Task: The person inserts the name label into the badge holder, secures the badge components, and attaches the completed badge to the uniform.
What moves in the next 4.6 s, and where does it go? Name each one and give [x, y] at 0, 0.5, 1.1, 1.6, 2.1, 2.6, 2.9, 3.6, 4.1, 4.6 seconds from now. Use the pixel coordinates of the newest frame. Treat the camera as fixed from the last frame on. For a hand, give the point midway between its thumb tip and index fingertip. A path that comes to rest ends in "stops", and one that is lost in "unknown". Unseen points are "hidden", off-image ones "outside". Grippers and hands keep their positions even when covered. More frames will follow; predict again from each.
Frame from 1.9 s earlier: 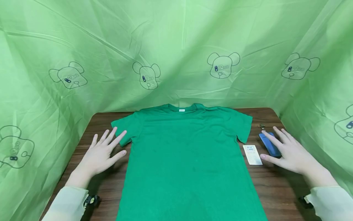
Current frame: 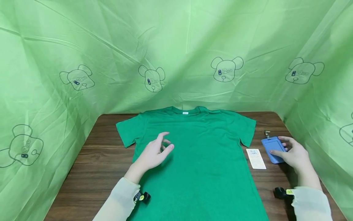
blue badge holder frame with clear window: [275, 150] [269, 140] [230, 131] [205, 131] [195, 135] [188, 137] [190, 140] [194, 143] [191, 144] [194, 144]
blue badge holder back cover: [275, 150] [269, 140] [230, 131] [205, 131] [195, 135] [188, 138] [190, 140] [194, 144] [191, 144] [194, 144]
metal badge clip with clear strap: [267, 134] hidden hidden hidden hidden hidden [193, 120] [195, 120] [195, 123] [195, 127]
left hand: [171, 139] [175, 137] [185, 131] [187, 130] [185, 128] [183, 129] [185, 131] [191, 137] [189, 138] [192, 137]
right hand: [278, 144] [271, 133] [231, 124] [206, 125] [196, 128] [190, 130] [192, 128] stops

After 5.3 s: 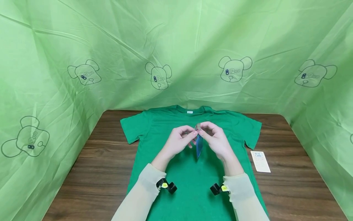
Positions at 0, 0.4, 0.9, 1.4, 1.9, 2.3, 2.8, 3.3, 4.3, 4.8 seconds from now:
blue badge holder frame with clear window: [199, 146] [197, 145] [196, 141] [193, 139] [195, 137] [194, 138] [193, 135] stops
blue badge holder back cover: [199, 146] [197, 145] [196, 141] [193, 139] [195, 137] [194, 138] [193, 135] stops
left hand: [197, 134] [196, 133] [194, 131] [193, 131] [194, 130] [193, 130] [191, 127] [193, 128] [191, 127] [189, 127]

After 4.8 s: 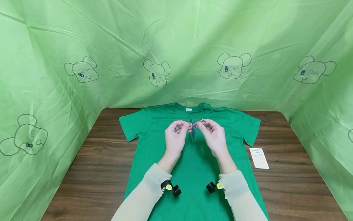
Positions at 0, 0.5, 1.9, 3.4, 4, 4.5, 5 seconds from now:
metal badge clip with clear strap: [201, 122] [202, 122] [205, 121] [206, 121] [207, 120] [215, 118] [213, 118]
left hand: [188, 124] [187, 124] [188, 126] [194, 127] stops
right hand: [196, 124] [199, 123] [200, 122] [201, 122] [202, 122] [209, 119] [209, 119]

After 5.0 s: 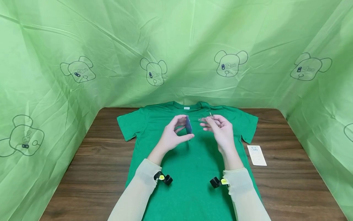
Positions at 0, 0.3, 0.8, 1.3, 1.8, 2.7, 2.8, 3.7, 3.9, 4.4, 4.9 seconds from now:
metal badge clip with clear strap: [210, 117] [212, 116] [214, 117] [238, 119] [244, 120] [262, 126] [264, 127] [265, 132] stops
right hand: [207, 118] [208, 118] [213, 118] [235, 121] [243, 123] [264, 130] [265, 131] [268, 136] stops

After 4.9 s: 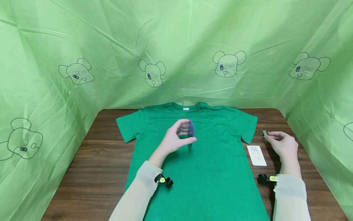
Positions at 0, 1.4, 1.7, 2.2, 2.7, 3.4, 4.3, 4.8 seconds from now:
blue badge holder frame with clear window: [191, 130] [196, 133] stops
blue badge holder back cover: [191, 130] [196, 133] [196, 133] [198, 133] [199, 133] [199, 133] [202, 131] [203, 131]
left hand: [192, 130] [200, 134] [199, 133] [192, 130] [193, 131] [192, 132] [191, 132] [190, 129]
right hand: [269, 135] [205, 132] [205, 135] [209, 132] stops

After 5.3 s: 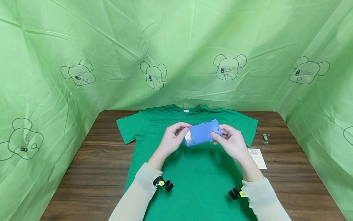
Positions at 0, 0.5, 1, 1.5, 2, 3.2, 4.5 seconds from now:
blue badge holder back cover: [206, 131] [208, 131] [209, 130] [210, 130] [213, 129] [227, 123] [245, 129]
right hand: [212, 133] [213, 132] [215, 131] [215, 131] [219, 129] [233, 123] [252, 117]

